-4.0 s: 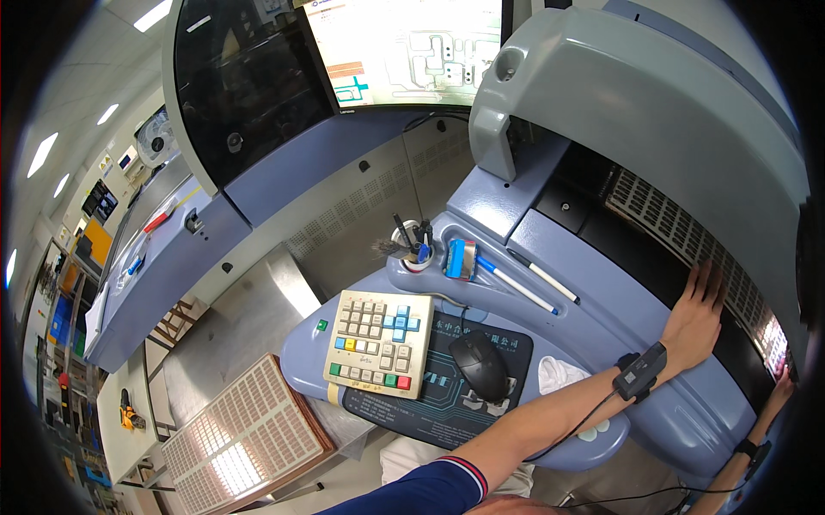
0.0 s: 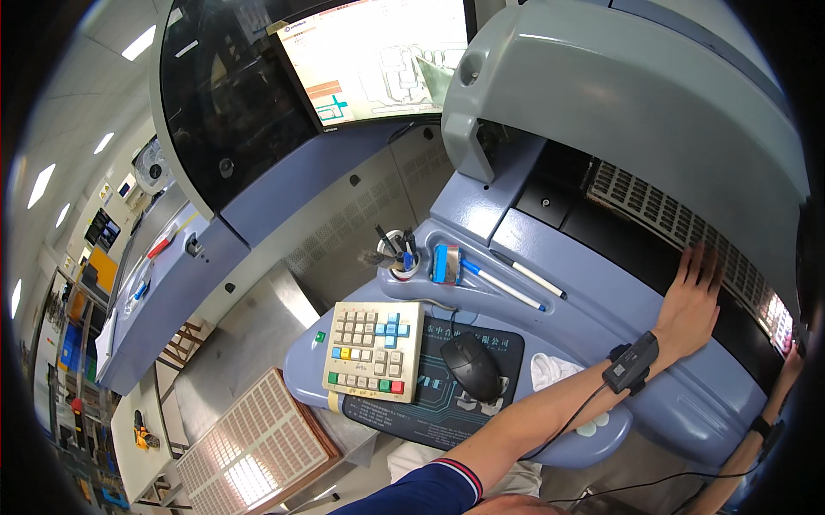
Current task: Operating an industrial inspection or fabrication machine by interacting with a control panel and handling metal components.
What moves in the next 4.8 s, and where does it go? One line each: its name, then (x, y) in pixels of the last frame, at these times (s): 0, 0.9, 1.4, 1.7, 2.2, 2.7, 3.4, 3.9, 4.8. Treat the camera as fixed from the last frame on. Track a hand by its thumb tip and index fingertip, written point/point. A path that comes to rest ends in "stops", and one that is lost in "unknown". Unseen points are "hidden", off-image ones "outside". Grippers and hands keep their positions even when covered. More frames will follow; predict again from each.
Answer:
left hand: (717, 309)/(718, 262) (719, 311)/(719, 265) (717, 309)/(715, 264) (716, 309)/(716, 263) (716, 309)/(717, 265) (717, 310)/(717, 265) (713, 308)/(713, 264) (718, 309)/(719, 265) (402, 375)/(389, 330)
right hand: (792, 346)/(788, 345) (791, 351)/(795, 335) (788, 348)/(791, 334) (788, 346)/(791, 330) (788, 347)/(791, 330) (787, 348)/(791, 336) (785, 340)/(788, 335) (790, 342)/(790, 342) (580, 402)/(586, 397)

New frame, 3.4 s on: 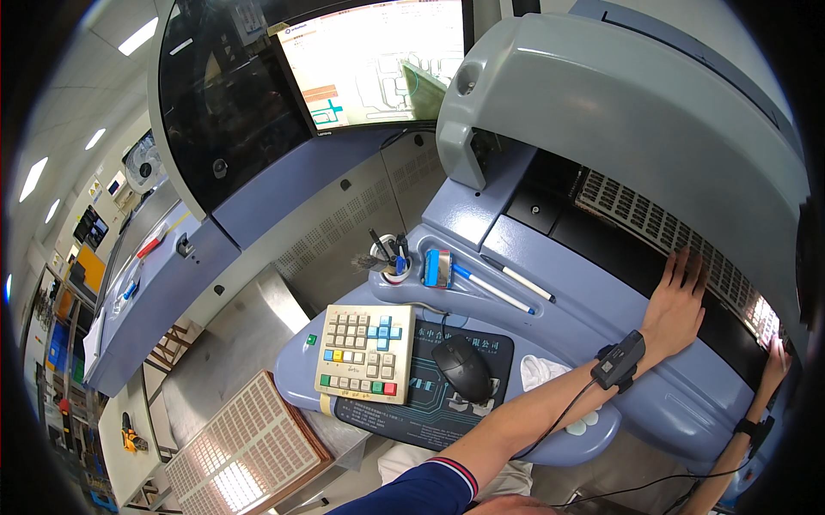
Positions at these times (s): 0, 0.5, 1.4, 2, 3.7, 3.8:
left hand: (702, 311)/(701, 269) (707, 312)/(708, 270) (398, 375)/(386, 330) (358, 368)/(336, 339) (318, 344)/(322, 335) (318, 344)/(322, 335)
right hand: (776, 342)/(779, 338) (781, 345)/(782, 345) (571, 402)/(577, 397) (559, 399)/(565, 395) stops

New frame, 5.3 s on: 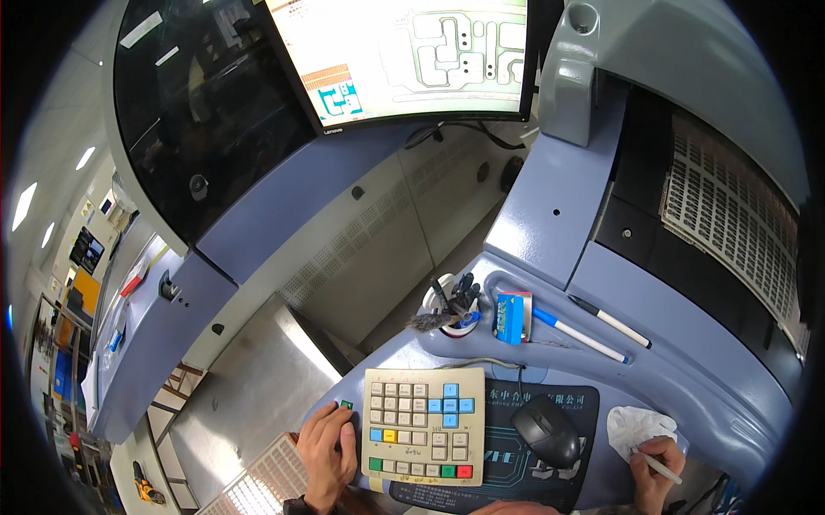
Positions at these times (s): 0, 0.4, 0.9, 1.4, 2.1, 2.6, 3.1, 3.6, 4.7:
white pen-shaped craft knife: (660, 467) (658, 468) (651, 464) (718, 463) hidden hidden hidden hidden hidden
left hand: (347, 427)/(348, 417) (344, 426)/(347, 416) (347, 421)/(347, 413) (344, 418)/(337, 411) (773, 326)/(780, 283) (767, 308)/(767, 277) (764, 305)/(766, 275) (765, 310)/(767, 277) (764, 312)/(767, 277)
right hand: (639, 454)/(642, 450) (635, 456)/(640, 450) (627, 456)/(636, 451) (709, 441)/(709, 441) unknown

